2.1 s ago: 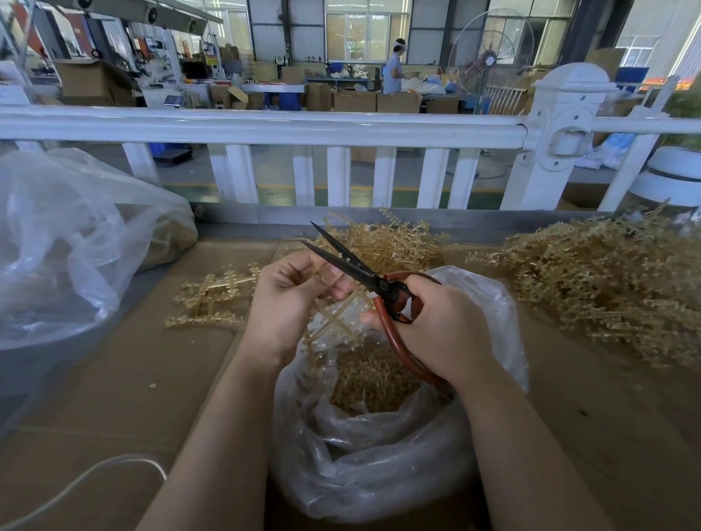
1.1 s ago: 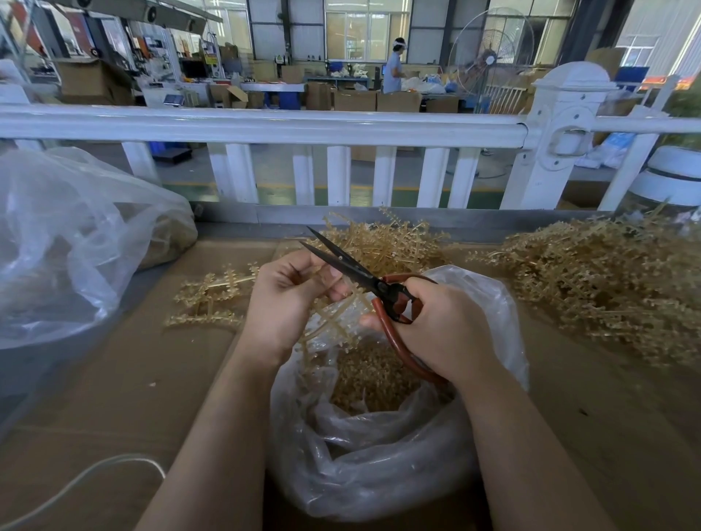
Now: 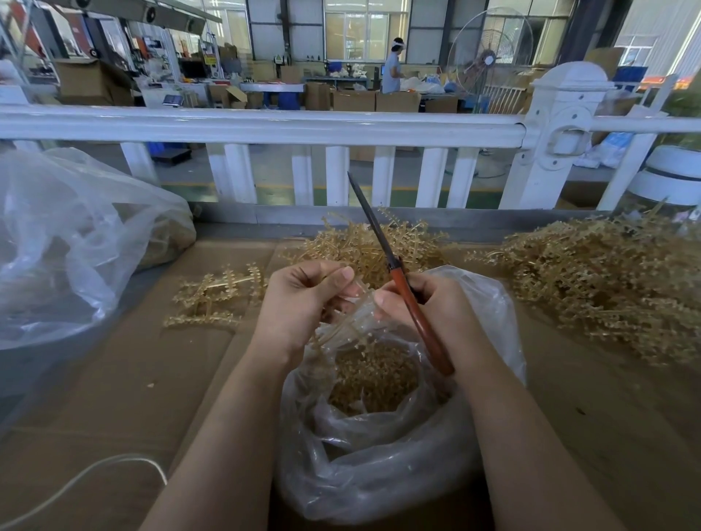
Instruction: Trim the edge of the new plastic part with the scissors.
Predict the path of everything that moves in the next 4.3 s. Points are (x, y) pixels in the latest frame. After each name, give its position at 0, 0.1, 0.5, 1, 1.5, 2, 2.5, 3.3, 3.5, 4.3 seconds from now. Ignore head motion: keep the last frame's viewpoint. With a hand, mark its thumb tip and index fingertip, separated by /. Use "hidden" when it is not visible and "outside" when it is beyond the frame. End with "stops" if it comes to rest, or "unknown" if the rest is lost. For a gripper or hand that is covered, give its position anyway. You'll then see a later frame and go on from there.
red-handled scissors: (396, 272) (398, 272) (442, 249) (445, 247) (442, 247) (409, 260) (383, 289) stops
gold plastic branch sprig: (348, 315) (351, 314) (364, 295) (362, 284) (359, 282) (304, 252) (300, 246) (300, 236) (299, 235) (303, 241)
left hand: (352, 272)/(355, 278) (357, 272)/(359, 276) (361, 277)/(361, 280) (380, 309)/(379, 304) (391, 310)/(392, 303) (337, 270)/(334, 262) (334, 271)/(326, 264) (336, 267)/(320, 265) (335, 267)/(321, 263) (344, 272)/(336, 270)
right hand: (368, 297)/(375, 297) (371, 300)/(373, 304) (406, 272)/(404, 278) (409, 267)/(405, 275) (407, 267)/(398, 278) (378, 276)/(390, 289) (359, 314)/(379, 294) (356, 315)/(376, 293) (356, 314)/(379, 300) (362, 311)/(390, 305)

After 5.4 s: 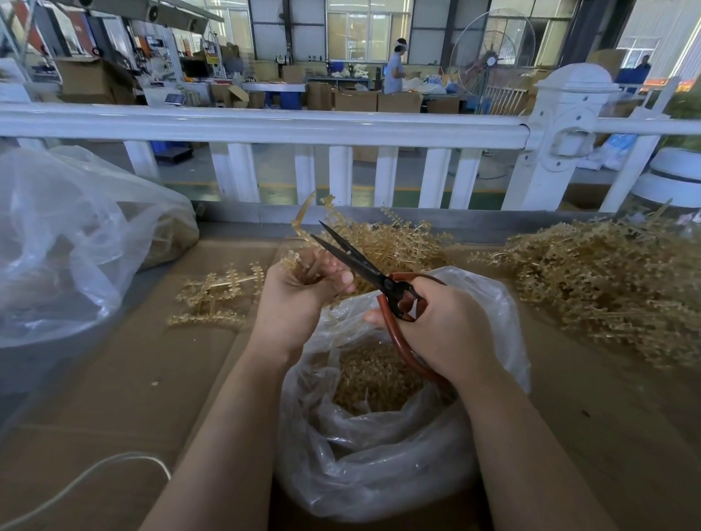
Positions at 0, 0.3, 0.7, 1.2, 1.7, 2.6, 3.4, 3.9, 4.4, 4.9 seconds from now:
red-handled scissors: (390, 288) (390, 287) (402, 273) (400, 270) (390, 280) (387, 280) (387, 282) (398, 273) (403, 267) (397, 271)
gold plastic branch sprig: (314, 243) (314, 244) (336, 256) (358, 269) (332, 253) (324, 250) (325, 250) (341, 265) (353, 273) (341, 274)
left hand: (348, 280)/(343, 282) (348, 278)/(340, 276) (367, 296)/(364, 291) (368, 277)/(368, 279) (344, 258)/(343, 267) (337, 257)/(338, 255) (338, 257)/(338, 257) (354, 272)/(355, 266) (369, 275)/(369, 268) (348, 265)/(346, 262)
right hand: (364, 311)/(391, 302) (363, 312)/(386, 301) (374, 288)/(385, 304) (380, 299)/(383, 301) (358, 309)/(388, 292) (359, 306)/(398, 299) (364, 304)/(396, 306) (371, 286)/(384, 296) (379, 284)/(389, 286) (366, 287)/(384, 289)

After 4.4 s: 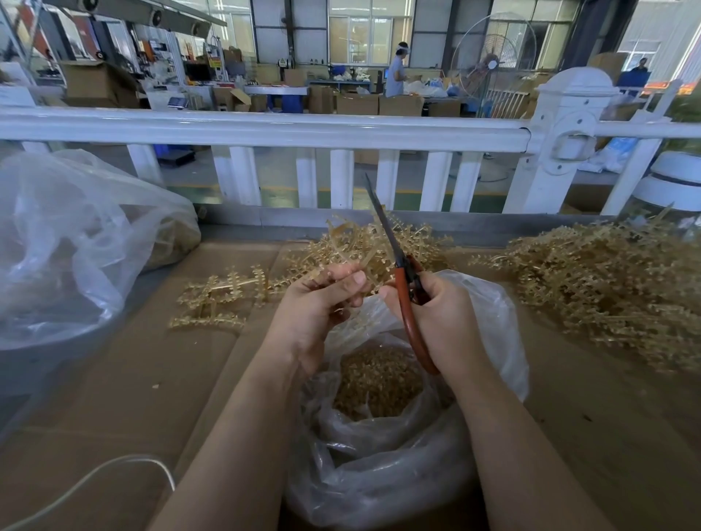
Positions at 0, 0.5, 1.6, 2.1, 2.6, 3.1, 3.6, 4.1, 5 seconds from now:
red-handled scissors: (402, 270) (396, 274) (382, 290) stops
gold plastic branch sprig: (353, 276) (341, 277) (330, 284) (330, 282) (331, 282) (333, 281) stops
left hand: (368, 278)/(369, 271) (347, 268)/(345, 265) (341, 280)/(340, 277) (345, 276)/(339, 269) (344, 274)/(335, 268) (335, 263)/(337, 259) (341, 267)/(344, 269) (345, 266)/(351, 271) (339, 265)/(343, 266)
right hand: (378, 287)/(388, 289) (366, 290)/(384, 292) (354, 311)/(392, 306) (356, 309)/(394, 307) (357, 310)/(388, 303) (357, 310)/(397, 309) (360, 309)/(403, 309) (360, 307)/(399, 309) (365, 307)/(391, 304)

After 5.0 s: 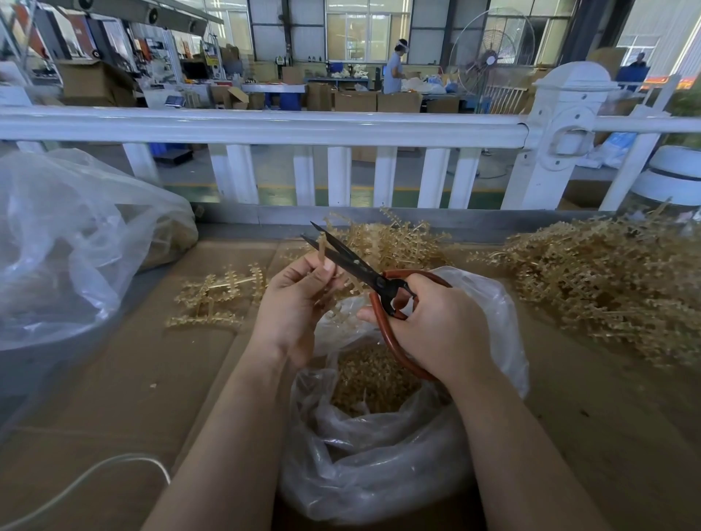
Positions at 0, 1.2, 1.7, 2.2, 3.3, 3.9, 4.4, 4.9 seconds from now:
red-handled scissors: (382, 286) (418, 259) (433, 251) (424, 255) (382, 285) stops
gold plastic branch sprig: (334, 279) (364, 265) (379, 250) (380, 253) (343, 246) (338, 244) (346, 246) (346, 246)
left hand: (336, 263)/(340, 264) (346, 258)/(358, 272) (385, 283)/(396, 304) (360, 276)/(364, 275) (336, 265)/(335, 251) (333, 263)/(331, 248) (340, 270)/(341, 263) (341, 270)/(342, 261)
right hand: (362, 305)/(389, 301) (385, 278)/(388, 286) (395, 266)/(400, 273) (393, 268)/(397, 284) (355, 307)/(384, 297) (354, 310)/(387, 308) (360, 307)/(391, 300) (357, 310)/(393, 306)

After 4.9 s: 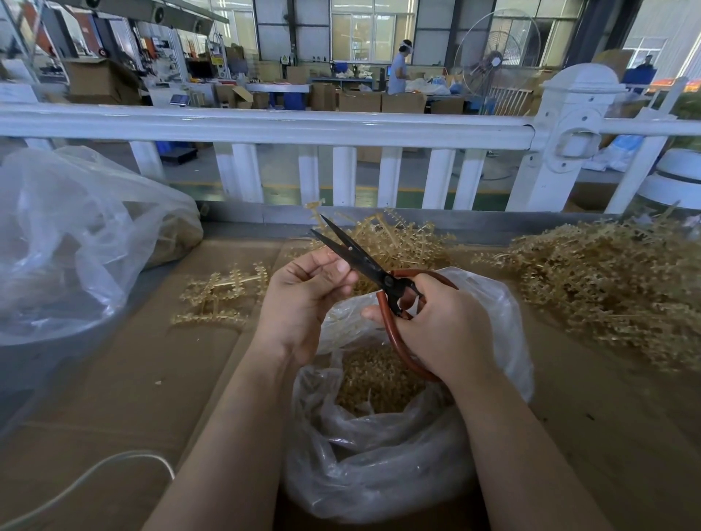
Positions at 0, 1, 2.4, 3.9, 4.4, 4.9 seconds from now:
red-handled scissors: (390, 285) (405, 271) (394, 277) (392, 285) stops
left hand: (347, 269)/(348, 259) (355, 272)/(355, 263) (338, 256)/(341, 259) stops
right hand: (363, 309)/(398, 306) (380, 282)/(397, 299) (366, 299)/(386, 285) (368, 304)/(398, 299) (369, 305)/(396, 297) (366, 306)/(398, 308)

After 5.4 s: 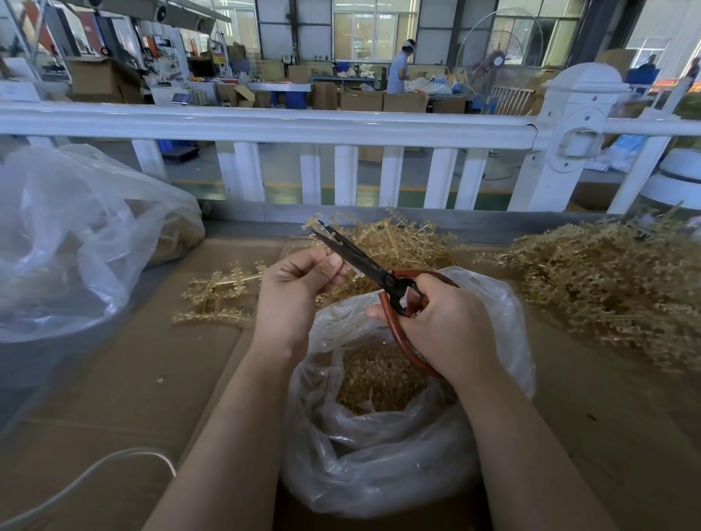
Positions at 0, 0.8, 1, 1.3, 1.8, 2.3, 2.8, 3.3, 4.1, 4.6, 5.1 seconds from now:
red-handled scissors: (393, 286) (394, 286) (393, 286) (393, 285) (404, 274) (409, 269) (396, 278) (391, 287) (392, 287) (388, 292) (405, 272)
gold plastic branch sprig: (361, 252) (359, 252) (359, 252) (360, 250) (357, 251) (374, 272) (376, 262) (379, 264) (382, 264) (359, 260) (370, 271)
left hand: (337, 261)/(346, 262) (342, 263)/(351, 257) (342, 262)/(352, 258) (341, 263)/(349, 265) (356, 268)/(361, 263) (374, 278)/(369, 278) (351, 267)/(348, 269) (344, 275)/(349, 273) (351, 270)/(350, 267) (325, 265)/(325, 263) (371, 289)/(366, 286)
right hand: (368, 306)/(407, 312) (368, 305)/(406, 309) (368, 304)/(412, 316) (368, 306)/(406, 312) (376, 286)/(390, 300) (385, 289)/(387, 296) (365, 299)/(388, 289) (364, 308)/(391, 297) (366, 309)/(396, 308) (363, 307)/(387, 315) (382, 292)/(390, 298)

